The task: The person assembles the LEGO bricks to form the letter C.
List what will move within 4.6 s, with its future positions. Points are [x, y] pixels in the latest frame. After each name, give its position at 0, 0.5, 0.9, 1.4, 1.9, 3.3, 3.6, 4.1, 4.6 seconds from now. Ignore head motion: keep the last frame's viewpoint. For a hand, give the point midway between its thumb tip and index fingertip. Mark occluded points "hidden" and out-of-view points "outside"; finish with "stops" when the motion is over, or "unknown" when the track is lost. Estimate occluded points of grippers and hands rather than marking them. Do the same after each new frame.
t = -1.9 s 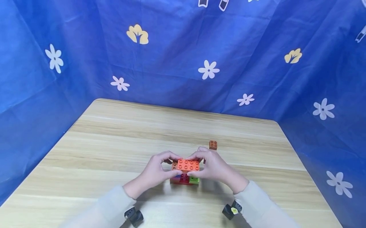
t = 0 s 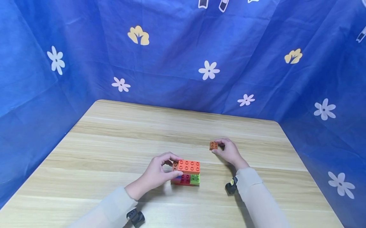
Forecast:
small brown square brick: [213, 146] [212, 149] [206, 159] [202, 169] [202, 170] [201, 169] [201, 170] [201, 169] [197, 154]
multicolored LEGO assembly with orange top: [186, 173] [186, 173] [186, 173] [186, 173] [186, 173] [186, 173] [186, 173] [186, 173] [184, 164]
left hand: [173, 168] [172, 168] [173, 168] [173, 168] [173, 167] [172, 168] [166, 174] [164, 176] [163, 167]
right hand: [204, 147] [202, 151] [196, 160] [191, 172] [189, 173] [189, 171] [189, 172] [189, 170] [187, 154]

